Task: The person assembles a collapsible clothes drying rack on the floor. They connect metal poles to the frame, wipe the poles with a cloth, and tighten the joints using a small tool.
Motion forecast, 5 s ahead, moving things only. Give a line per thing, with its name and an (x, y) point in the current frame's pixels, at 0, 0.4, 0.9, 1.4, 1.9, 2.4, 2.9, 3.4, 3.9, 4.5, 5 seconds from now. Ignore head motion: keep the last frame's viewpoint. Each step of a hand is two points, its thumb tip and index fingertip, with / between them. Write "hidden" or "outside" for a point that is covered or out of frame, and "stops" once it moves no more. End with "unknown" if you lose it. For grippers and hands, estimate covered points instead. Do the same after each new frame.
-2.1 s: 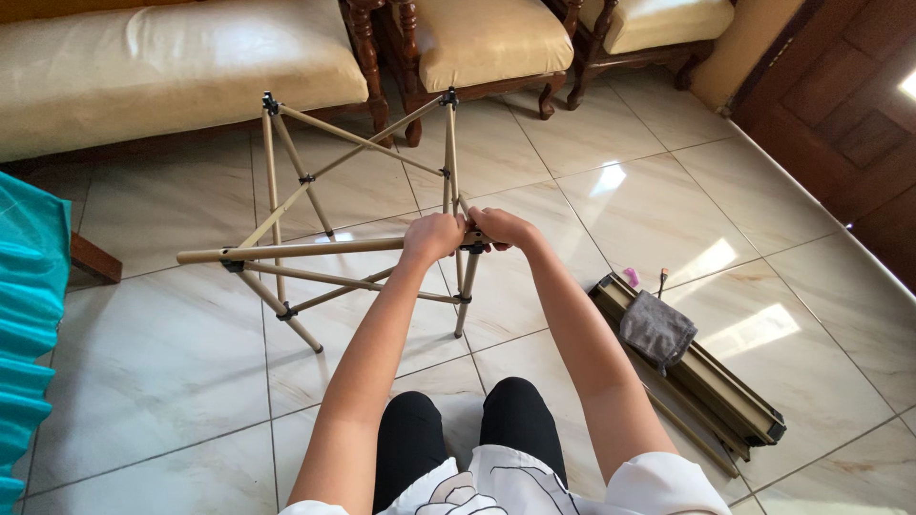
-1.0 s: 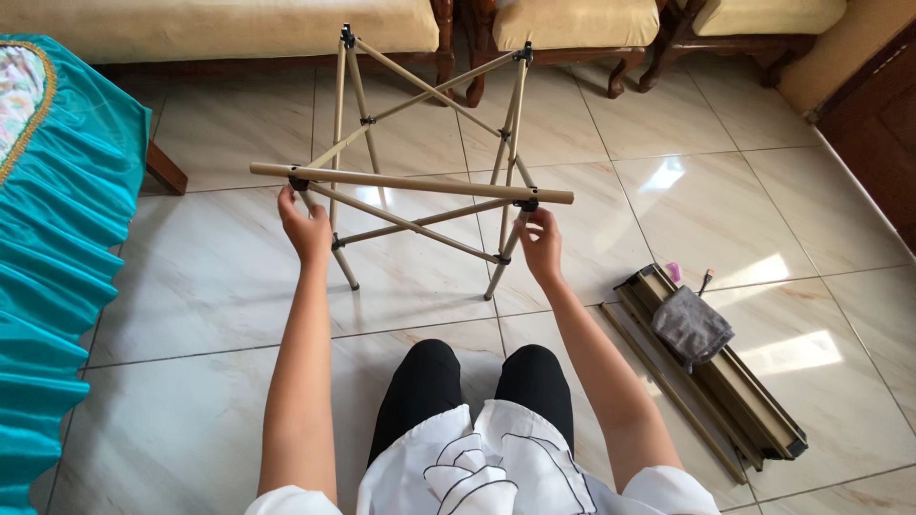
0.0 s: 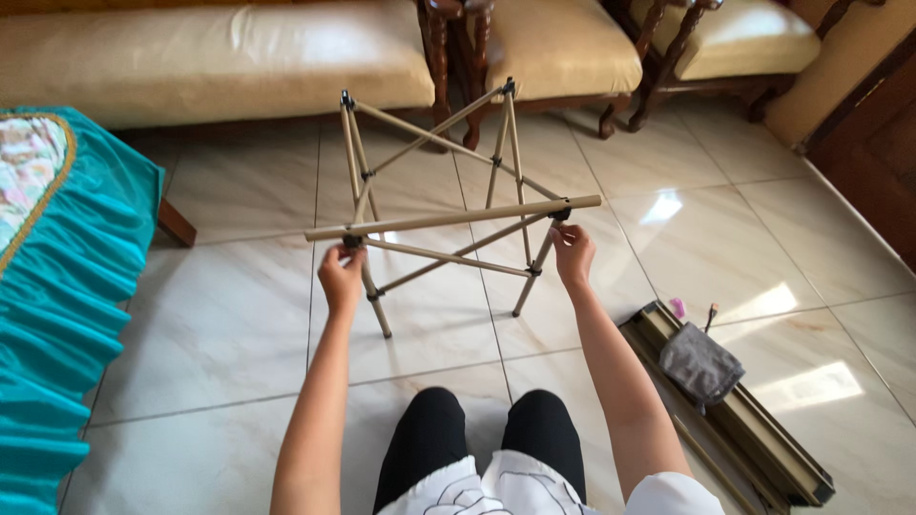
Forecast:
folding tan metal frame: (441, 205) (452, 205) (479, 201) (481, 200) (480, 200) (469, 194) (441, 198) (453, 198) (460, 196) (445, 195) (442, 194)
tan metal pole: (455, 217) (478, 216) (544, 209) (547, 206) (538, 206) (545, 191) (538, 163) (546, 151) (554, 141) (542, 144) (537, 141)
left hand: (363, 250)/(352, 250) (392, 256)/(379, 257) (471, 265)/(466, 263) (430, 242)/(428, 243) (399, 192)/(394, 193) (399, 189)/(398, 189) (395, 224)/(396, 228) (421, 244)/(420, 247) (404, 242)/(400, 248) (387, 241)/(391, 244) (386, 243)/(391, 248)
right hand: (552, 229)/(560, 230) (539, 233)/(547, 231) (461, 281)/(472, 267) (462, 272)/(474, 271) (459, 268)/(470, 266) (476, 267)/(485, 256) (511, 254)/(520, 250) (541, 241)/(548, 237) (556, 233)/(566, 225) (546, 232)/(557, 228) (542, 234)/(550, 232)

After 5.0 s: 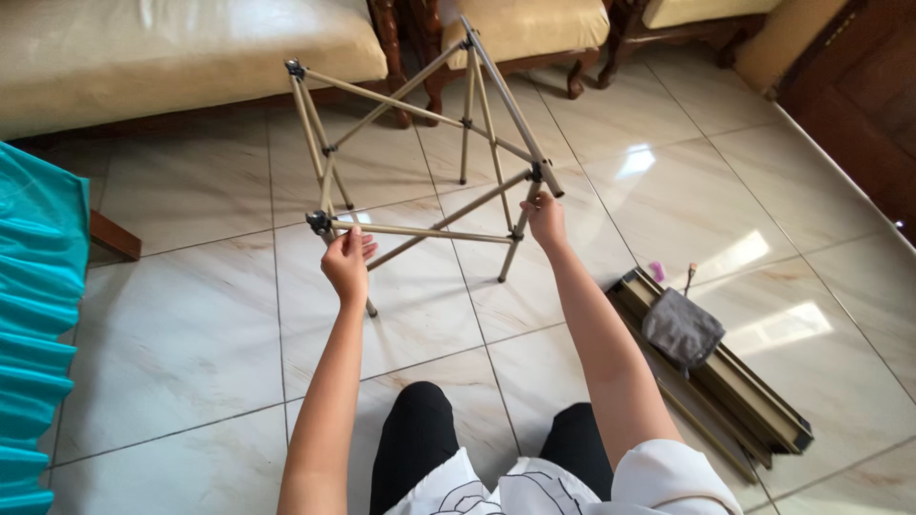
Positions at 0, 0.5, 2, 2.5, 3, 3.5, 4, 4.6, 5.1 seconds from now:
tan metal pole: (511, 104) (534, 106) stops
tan metal pole: (690, 415) (690, 415) (690, 415) (681, 393) (664, 397) (648, 360) (628, 359) (594, 318) (558, 298)
grey cloth: (681, 329) (681, 329) (681, 329) (681, 329) (681, 329) (681, 329) (679, 326) (761, 294) (679, 258)
left hand: (357, 230)/(364, 234) (465, 264)/(465, 265) (655, 350)/(649, 351) (649, 362)/(649, 362) (635, 376)/(640, 370) (610, 341)/(613, 337) (587, 340)/(589, 334) (546, 309)/(547, 303) (499, 309)/(495, 304)
right hand: (524, 203)/(532, 199) (520, 255)/(521, 258) (695, 382)/(692, 386) (685, 403)/(693, 398) (666, 406)/(669, 399) (682, 352)/(683, 354) (693, 335)/(722, 348) (784, 304)/(797, 295) (715, 278)/(710, 273)

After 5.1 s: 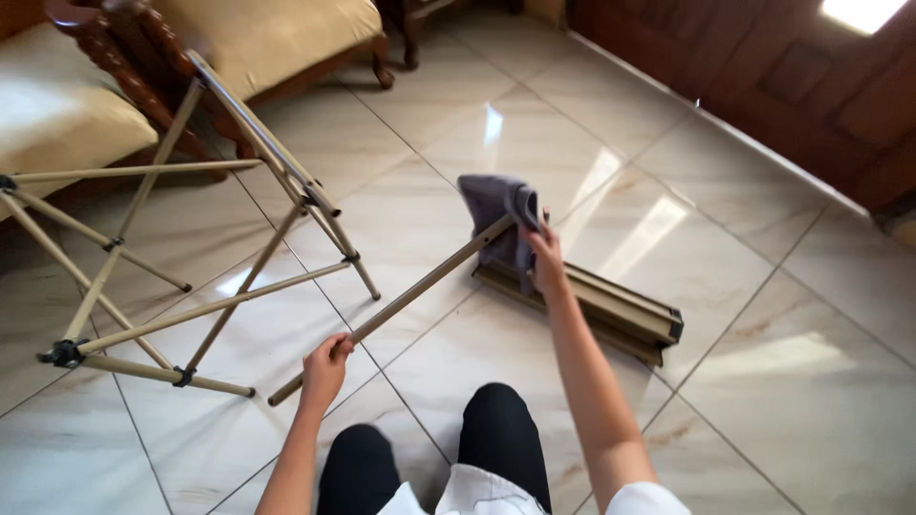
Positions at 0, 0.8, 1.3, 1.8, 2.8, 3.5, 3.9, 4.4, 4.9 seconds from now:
tan metal pole: (401, 303) (340, 331) (325, 337) (331, 333) (327, 259) (270, 218) (226, 198) (164, 307) (222, 393)
grey cloth: (499, 217) (415, 192) (398, 180) (374, 200) (332, 228) (293, 277) (266, 309) (297, 287) (292, 334)
left hand: (349, 339)/(347, 333) (302, 395)/(312, 406) (280, 406)/(299, 438) (299, 391)/(323, 424) (326, 397)/(351, 373) (304, 383)/(340, 375) (280, 383)/(317, 404) (240, 375)/(198, 368) (263, 379)/(250, 367)
right hand: (528, 228)/(524, 224) (444, 187)/(416, 175) (415, 173)/(402, 188) (365, 202)/(356, 191) (337, 233)/(322, 223) (302, 275)/(284, 268) (286, 292)/(252, 302) (285, 321)/(304, 310) (316, 360)/(304, 331)

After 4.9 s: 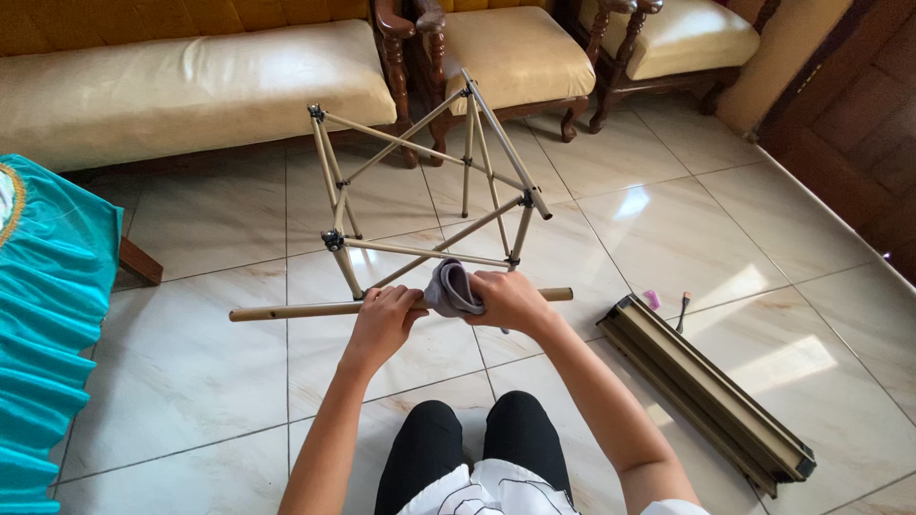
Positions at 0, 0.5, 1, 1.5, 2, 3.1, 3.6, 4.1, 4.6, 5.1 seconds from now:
tan metal pole: (401, 305) (385, 306) (412, 309) (416, 303) (458, 306) (479, 255) (529, 205) (518, 195) (486, 174) (451, 152)
grey cloth: (454, 289) (515, 232) (539, 212) (572, 216) (552, 199) (476, 245) (510, 218) (501, 225) (481, 251) (498, 250)
left hand: (426, 311)/(419, 298) (413, 301)/(404, 291) (428, 302)/(422, 300) (424, 300)/(420, 298) (459, 319)/(453, 301) (448, 312)/(453, 299) (453, 318)/(451, 308) (462, 325)/(463, 322) (461, 312)/(470, 308) (462, 308)/(455, 296)
right hand: (468, 315)/(469, 288) (535, 251)/(528, 226) (556, 225)/(535, 210) (560, 229)/(565, 218) (568, 209)/(551, 196) (483, 248)/(478, 239) (527, 219)/(511, 215) (501, 232)/(502, 226) (472, 258)/(474, 249) (482, 270)/(486, 262)

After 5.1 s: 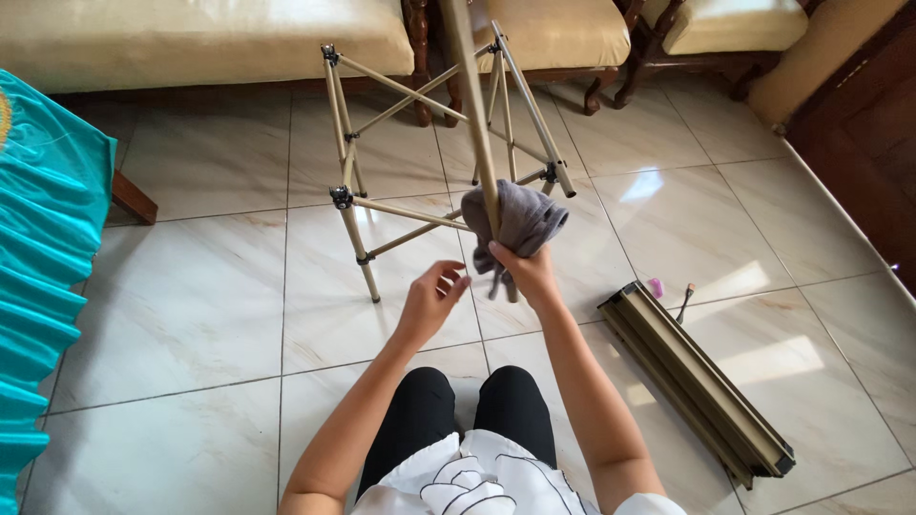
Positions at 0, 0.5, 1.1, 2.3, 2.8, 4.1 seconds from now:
tan metal pole: (475, 114) (370, 220) (377, 288) (442, 241) (453, 246) (513, 320)
grey cloth: (512, 225) (494, 248) (546, 214) (476, 263) (474, 267) (540, 338)
left hand: (470, 281)/(463, 268) (460, 272)/(460, 250) (452, 283)/(445, 264) (448, 262)/(416, 243) (457, 268)/(443, 261) (549, 312)/(538, 303)
right hand: (494, 244)/(498, 236) (497, 280)/(501, 262) (523, 243)/(529, 237) (513, 249)/(493, 248) (494, 256)/(492, 248) (578, 312)/(587, 312)

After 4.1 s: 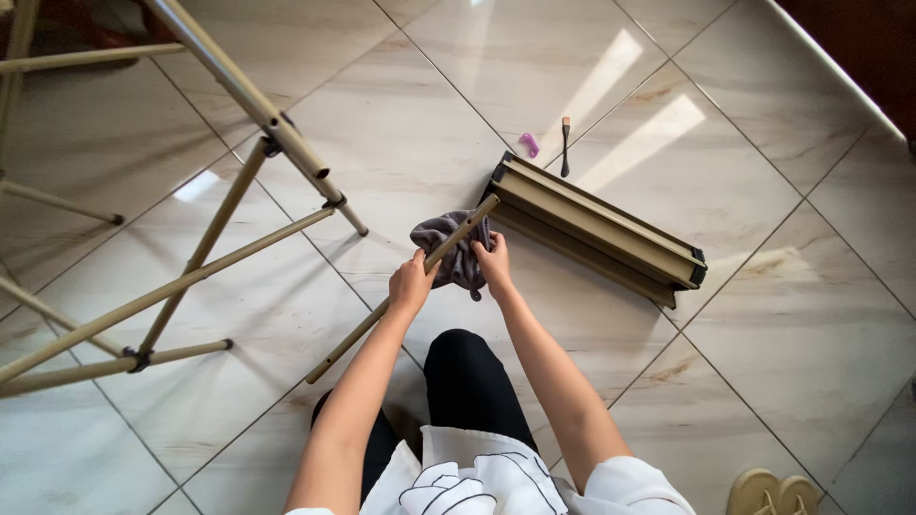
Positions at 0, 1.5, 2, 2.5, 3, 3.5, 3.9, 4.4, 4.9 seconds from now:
tan metal pole: (405, 290) (273, 394) (71, 426) outside outside outside outside outside outside
grey cloth: (452, 249) (471, 219) stops
left hand: (439, 262)/(424, 254) (319, 363)/(306, 356) (165, 400)/(145, 381) outside outside outside outside outside outside
right hand: (471, 240)/(482, 232) (419, 259)/(420, 254) (360, 288)/(358, 283) (264, 190)/(249, 180) (71, 213)/(96, 209) outside outside outside outside

